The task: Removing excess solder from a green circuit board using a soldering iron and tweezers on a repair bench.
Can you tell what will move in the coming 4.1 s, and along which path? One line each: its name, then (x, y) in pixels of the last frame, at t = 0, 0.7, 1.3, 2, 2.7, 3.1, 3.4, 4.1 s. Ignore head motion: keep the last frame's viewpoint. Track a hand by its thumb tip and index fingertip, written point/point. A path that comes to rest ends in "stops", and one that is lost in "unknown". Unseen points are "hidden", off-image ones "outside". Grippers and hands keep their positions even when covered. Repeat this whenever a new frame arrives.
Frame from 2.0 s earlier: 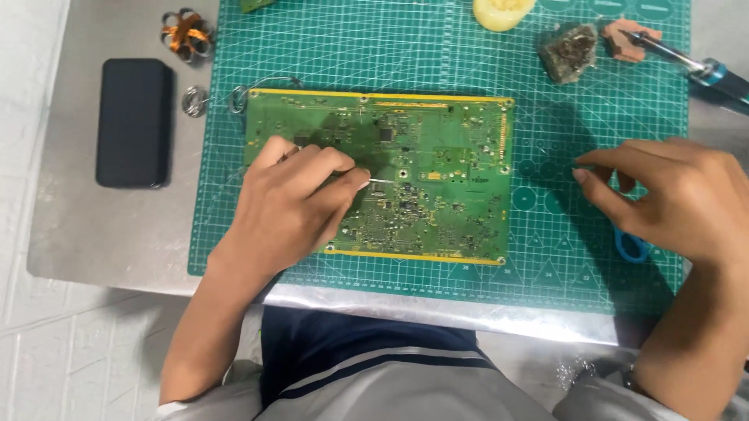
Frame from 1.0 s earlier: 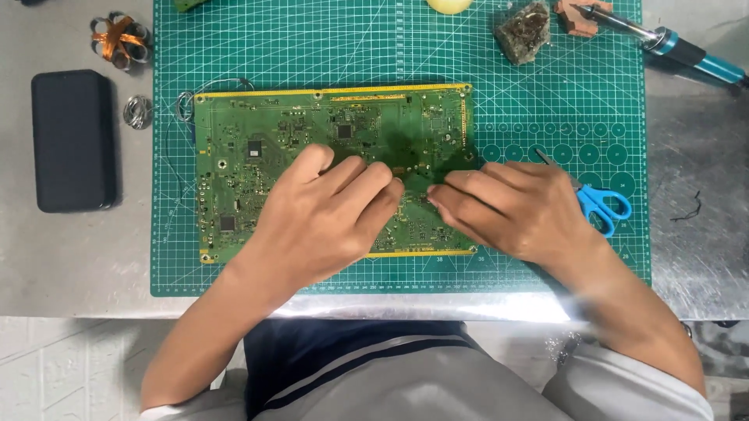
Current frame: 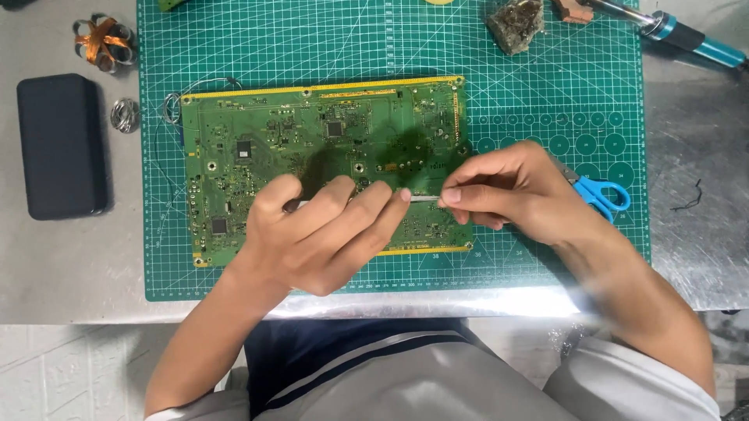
teal soldering iron: (662, 26) (662, 26) (662, 26) (669, 22) outside (553, 122) (557, 118) (559, 119)
metal tweezers: (365, 201) (340, 181) (333, 164) (334, 160) (341, 154) (340, 150) (346, 150) (357, 146)
short thin wire piece: (439, 196) (428, 169) hidden hidden hidden hidden hidden hidden
left hand: (384, 209)/(400, 196) (366, 164)/(370, 185) (359, 152)/(363, 180) (360, 155)/(367, 175) (364, 150)/(371, 167) (354, 147)/(368, 159) (375, 140)/(368, 163) (350, 144)/(385, 155)
right hand: (445, 200)/(436, 205) (454, 180)/(451, 167) (611, 103)/(609, 109) (724, 18)/(692, 47) outside/(737, 22) (585, 89)/(587, 112) (596, 85)/(595, 105) (595, 85)/(594, 107)

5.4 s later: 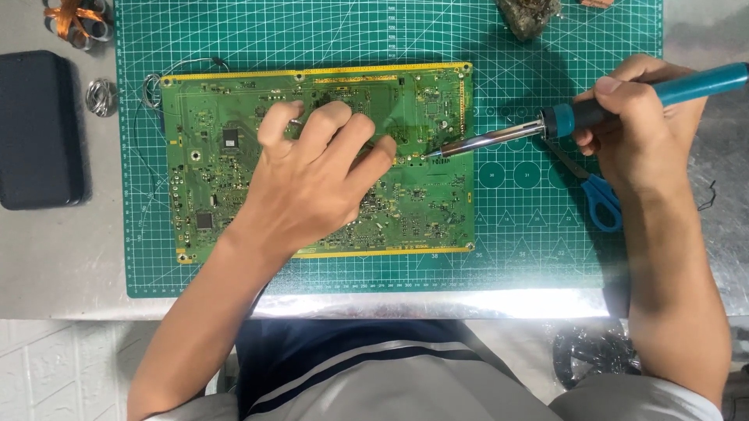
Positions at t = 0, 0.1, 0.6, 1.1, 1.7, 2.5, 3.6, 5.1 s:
left hand: (365, 131)/(378, 152) (369, 130)/(378, 153) (360, 131)/(380, 151) (364, 129)/(376, 153) (364, 129)/(376, 153) (381, 127)/(377, 151) stops

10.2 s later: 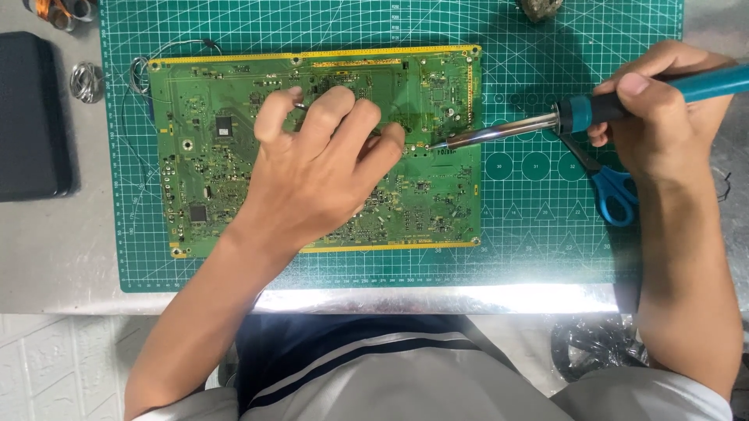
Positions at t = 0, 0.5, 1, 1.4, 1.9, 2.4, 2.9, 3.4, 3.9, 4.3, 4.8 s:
teal soldering iron: (578, 113) (575, 114) (580, 113) (579, 113) (578, 113) (582, 112) (585, 111) (594, 107) (678, 44) outside outside
metal tweezers: (357, 127) (357, 128) (357, 128) (357, 128) (357, 127) (357, 127) (357, 128) (357, 129) (352, 119) (336, 110) (336, 131)
left hand: (380, 112)/(381, 142) (380, 112)/(381, 142) (383, 113)/(381, 144) (380, 111)/(381, 142) (384, 112)/(381, 142) (378, 113)/(383, 141) (381, 113)/(379, 144) (381, 114)/(379, 144) (378, 111)/(388, 137) (349, 109)/(377, 126) (359, 133)/(365, 141)
right hand: (618, 77)/(612, 93) (613, 76)/(609, 91) (621, 75)/(615, 90) (621, 74)/(617, 91) (623, 74)/(617, 91) (625, 76)/(617, 91) (629, 74)/(625, 90) (641, 70)/(625, 86) outside outside (673, 129)/(674, 111)

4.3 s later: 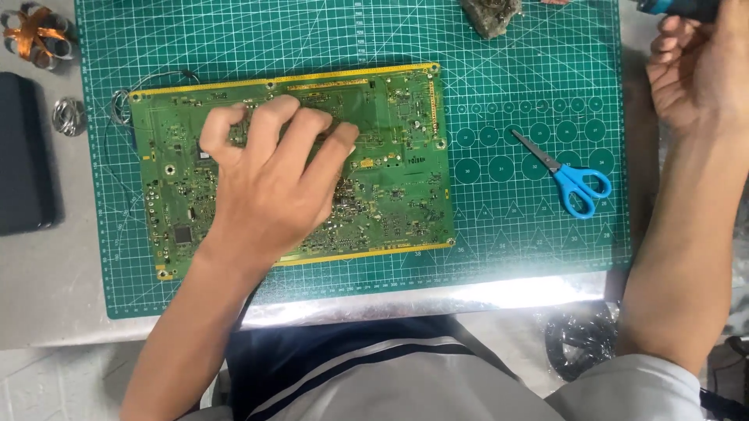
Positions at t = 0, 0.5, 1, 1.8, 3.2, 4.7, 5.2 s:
teal soldering iron: (658, 5) outside stops
blue-handled scissors: (561, 172) (561, 172) (558, 166) (429, 236) (406, 211) (531, 187) hidden
metal tweezers: (304, 124) (312, 142) (318, 152) (314, 155) (318, 155) (264, 115) (239, 107)
left hand: (316, 123)/(344, 137) (328, 144)/(334, 151) (331, 145)/(326, 155) (319, 142)/(311, 165) (320, 139)/(315, 163) (271, 114)/(268, 110) (243, 110)/(240, 108)
right hand: outside/(689, 21) (617, 123)/(618, 107) (572, 199)/(573, 164) (441, 277)/(433, 237) (417, 247)/(413, 230) (550, 221)/(538, 184) (392, 184)/(368, 171)

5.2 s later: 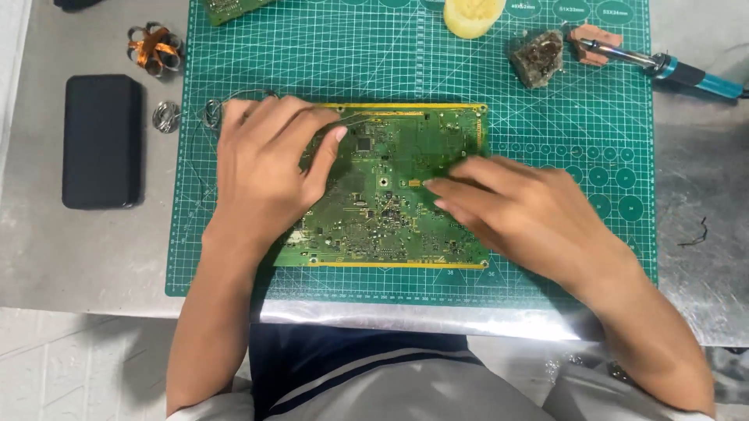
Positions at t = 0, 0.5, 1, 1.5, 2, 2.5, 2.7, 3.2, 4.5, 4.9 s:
blue-handled scissors: hidden hidden hidden hidden (581, 263) (581, 263) (581, 263) (581, 263) hidden (558, 225)
metal tweezers: (322, 124) (328, 153) stops
short thin wire piece: hidden hidden hidden hidden hidden (447, 209) (440, 204) (437, 195) (432, 182) (424, 180)
left hand: (341, 126)/(337, 125) (347, 142)/(335, 146) (363, 152)/(351, 144) (403, 189)/(376, 195) (394, 186)/(385, 191) (426, 222)/(427, 222) (423, 212)/(420, 211) (426, 206)/(420, 204) (412, 184)/(413, 192) (400, 189)/(394, 203)
right hand: (449, 202)/(431, 188) (412, 174)/(407, 181) (407, 180)/(396, 175) (451, 187)/(457, 182) (487, 192)/(492, 175) (459, 198)/(467, 181) (463, 199)/(472, 178) (443, 193)/(454, 190) (462, 189)/(468, 177) (571, 254)/(575, 236)

